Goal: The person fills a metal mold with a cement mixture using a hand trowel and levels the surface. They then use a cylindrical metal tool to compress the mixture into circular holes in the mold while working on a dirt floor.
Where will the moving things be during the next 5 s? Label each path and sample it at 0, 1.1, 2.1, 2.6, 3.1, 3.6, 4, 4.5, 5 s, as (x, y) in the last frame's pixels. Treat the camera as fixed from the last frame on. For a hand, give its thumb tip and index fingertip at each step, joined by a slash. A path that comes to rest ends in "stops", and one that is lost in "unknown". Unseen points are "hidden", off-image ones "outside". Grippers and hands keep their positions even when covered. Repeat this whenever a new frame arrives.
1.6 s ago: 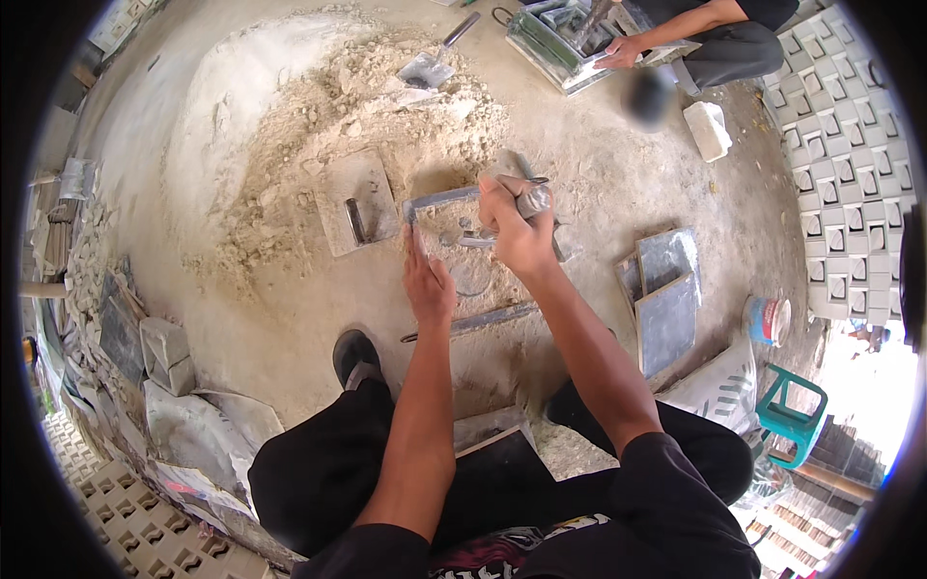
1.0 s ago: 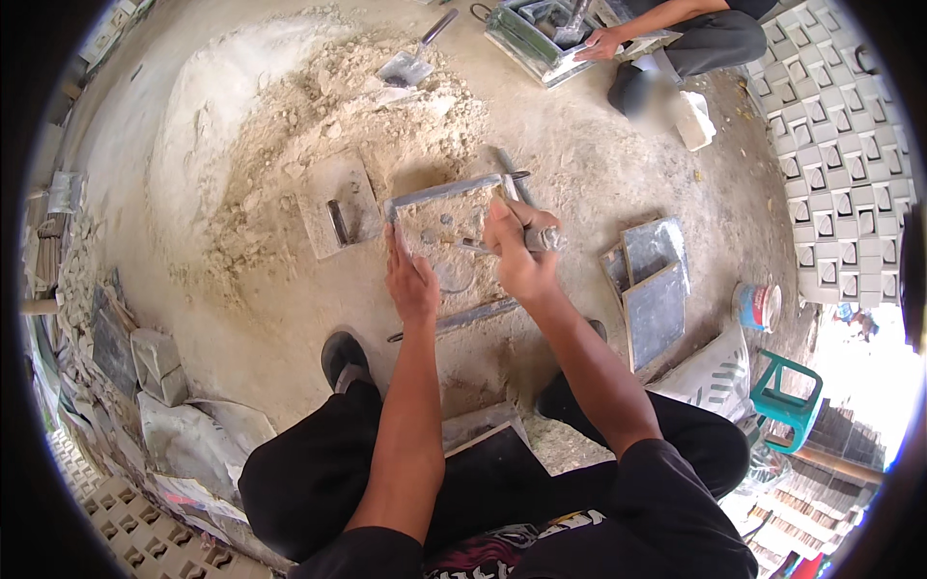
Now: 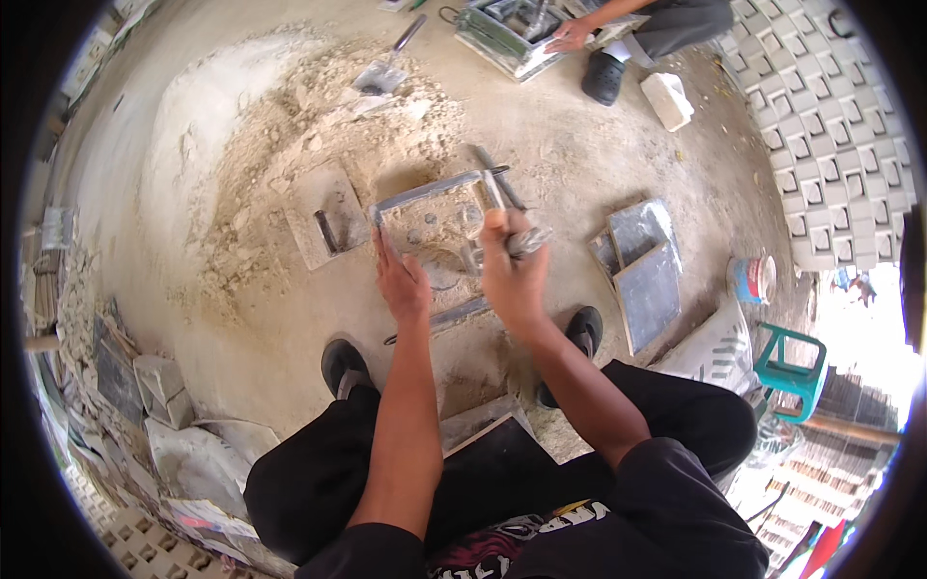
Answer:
cylindrical metal tamping tool: (507, 249) (514, 269) (557, 280) (534, 280) (535, 263) (518, 241) (510, 227) (524, 283) (522, 301)
left hand: (408, 257)/(383, 230) (406, 265)/(381, 253) (406, 263)/(381, 251) (403, 264)/(378, 254) (403, 265)/(379, 255) (403, 264)/(378, 254) (405, 264)/(380, 255) (400, 267)/(381, 254) (380, 273)/(385, 253)
right hand: (486, 214)/(493, 250) (504, 230)/(512, 270) (542, 251)/(555, 284) (518, 248)/(525, 287) (553, 211)/(539, 252) (518, 191)/(509, 223) (493, 182)/(500, 219) (546, 238)/(534, 280) (509, 269)/(514, 303)

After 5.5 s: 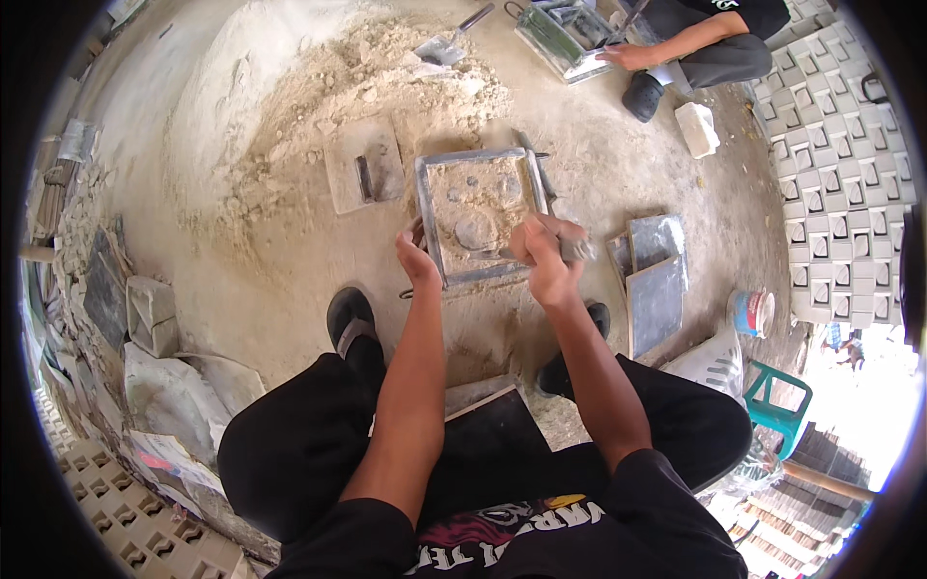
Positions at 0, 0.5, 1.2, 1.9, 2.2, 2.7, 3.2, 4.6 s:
cylindrical metal tamping tool: (542, 250) (535, 257) (558, 246) (519, 254) (510, 254) (490, 263) (490, 264) (479, 245)
right hand: (522, 224)/(531, 257) (514, 229)/(524, 261) (549, 227)/(553, 261) (500, 234)/(512, 262) (500, 229)/(509, 262) (481, 240)/(493, 271) (475, 245)/(492, 272) (481, 205)/(475, 233)

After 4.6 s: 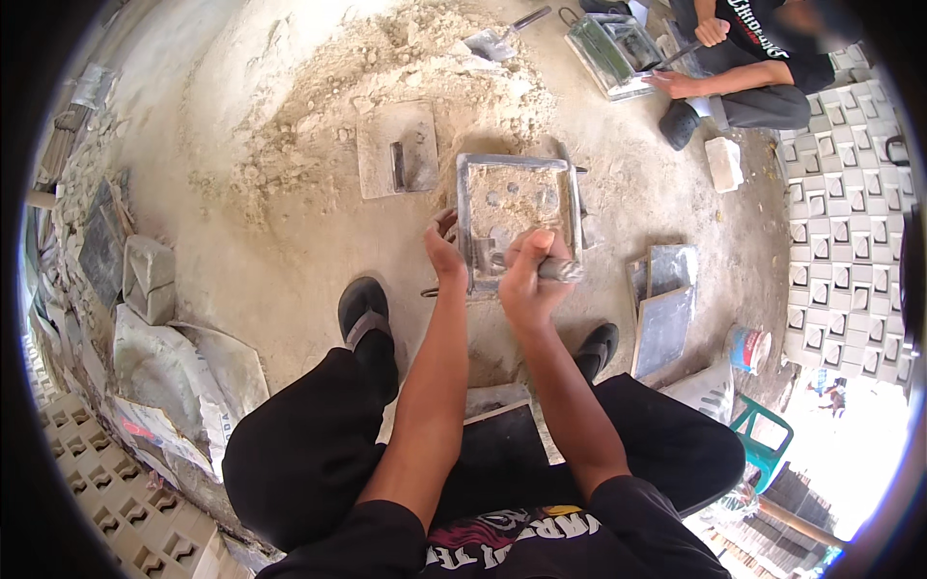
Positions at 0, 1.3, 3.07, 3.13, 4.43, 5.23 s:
cylindrical metal tamping tool: (530, 266) (545, 189) (527, 149) (513, 147) (535, 195) (551, 258)
right hand: (540, 227)/(526, 253) (536, 145)/(526, 197) (503, 116)/(504, 150) (498, 117)/(500, 151) (518, 168)/(521, 206) (537, 233)/(538, 266)

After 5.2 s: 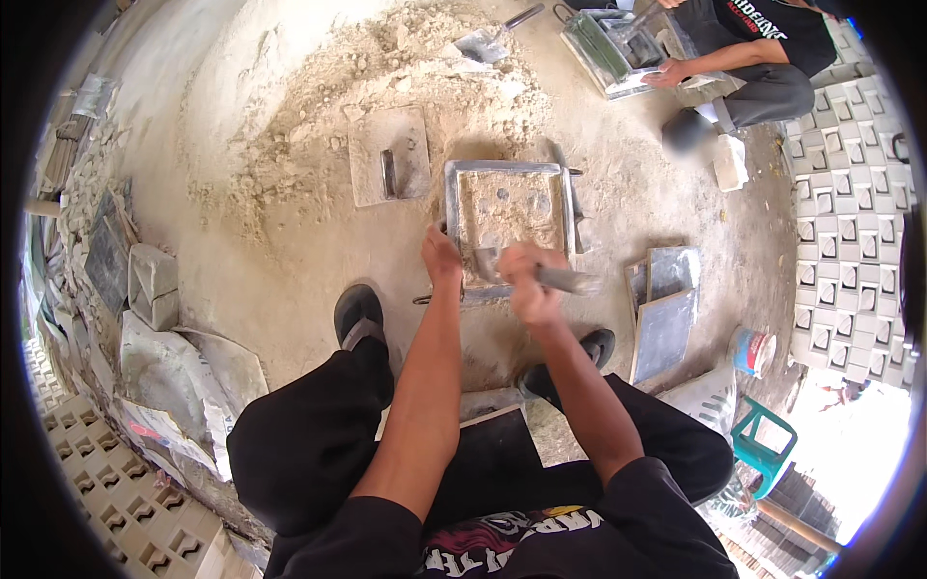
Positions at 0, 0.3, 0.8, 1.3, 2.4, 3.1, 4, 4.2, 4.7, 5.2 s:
cylindrical metal tamping tool: (533, 272) (525, 277) (521, 284) (509, 277) (516, 220) (505, 195) (508, 155) (516, 154) (511, 203) (520, 255)
left hand: (431, 228)/(446, 223) (431, 229)/(444, 224) (429, 230)/(447, 224) (434, 228)/(453, 225) (430, 230)/(447, 232) (419, 234)/(436, 245) (421, 233)/(435, 244) (421, 232)/(436, 243) (422, 234)/(443, 239) (427, 234)/(452, 227)
right hand: (518, 247)/(520, 280) (516, 249)/(512, 282) (506, 256)/(503, 292) (499, 250)/(498, 282) (495, 187)/(497, 226) (483, 162)/(483, 195) (493, 124)/(496, 154) (491, 124)/(493, 158) (494, 180)/(501, 215) (507, 227)/(507, 260)

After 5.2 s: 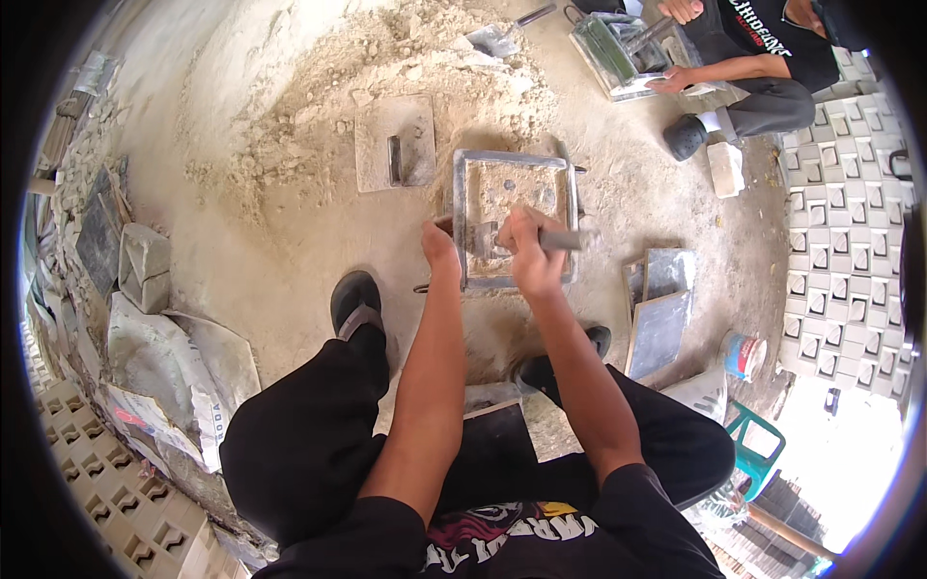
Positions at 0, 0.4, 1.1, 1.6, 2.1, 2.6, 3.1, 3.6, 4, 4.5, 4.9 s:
cylindrical metal tamping tool: (533, 239) (545, 254) (522, 245) (544, 233) (535, 217) (525, 222) (532, 182) (551, 164) (530, 164) (535, 141) (523, 134)
right hand: (521, 211)/(520, 244) (526, 229)/(525, 262) (517, 211)/(514, 246) (522, 198)/(518, 233) (525, 187)/(521, 226) (515, 191)/(516, 225) (516, 156)/(515, 188) (529, 142)/(530, 171) (519, 132)/(527, 163) (505, 110)/(510, 139) (515, 106)/(515, 137)

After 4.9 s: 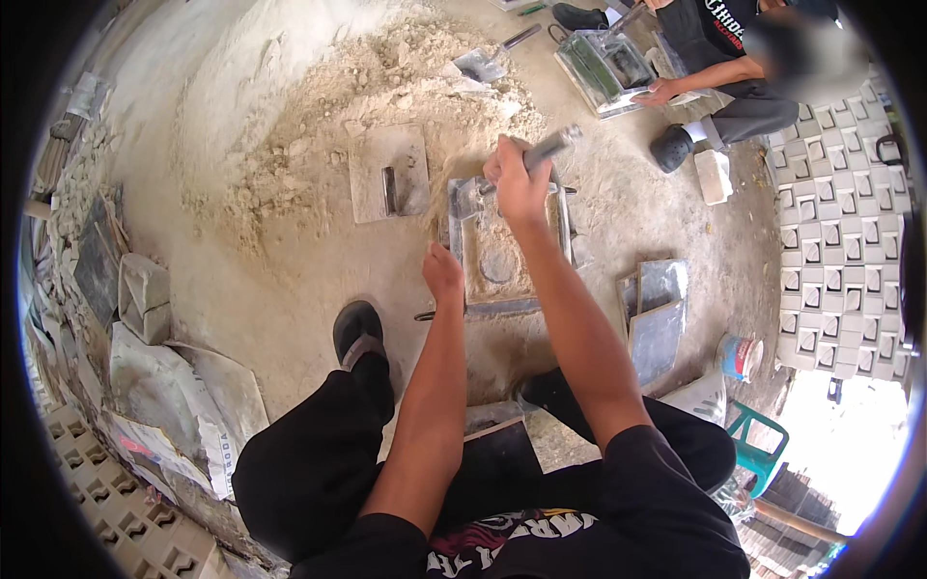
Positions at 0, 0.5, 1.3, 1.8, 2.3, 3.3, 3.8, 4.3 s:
cylindrical metal tamping tool: (516, 166) (520, 173) (525, 166) (530, 167) (519, 173) (538, 245) (530, 278) (539, 274)
left hand: (433, 243)/(446, 251) (432, 243)/(445, 252) (432, 243)/(445, 251) (434, 242)/(446, 253) (433, 244)/(445, 251) (425, 252)/(446, 250) (420, 264)/(437, 251) (420, 264)/(438, 254)
right hand: (507, 139)/(508, 170) (499, 148)/(504, 176) (509, 137)/(511, 168) (509, 142)/(512, 171) (504, 148)/(507, 179) (517, 221)/(518, 253) (514, 253)/(515, 286) (522, 255)/(520, 285)

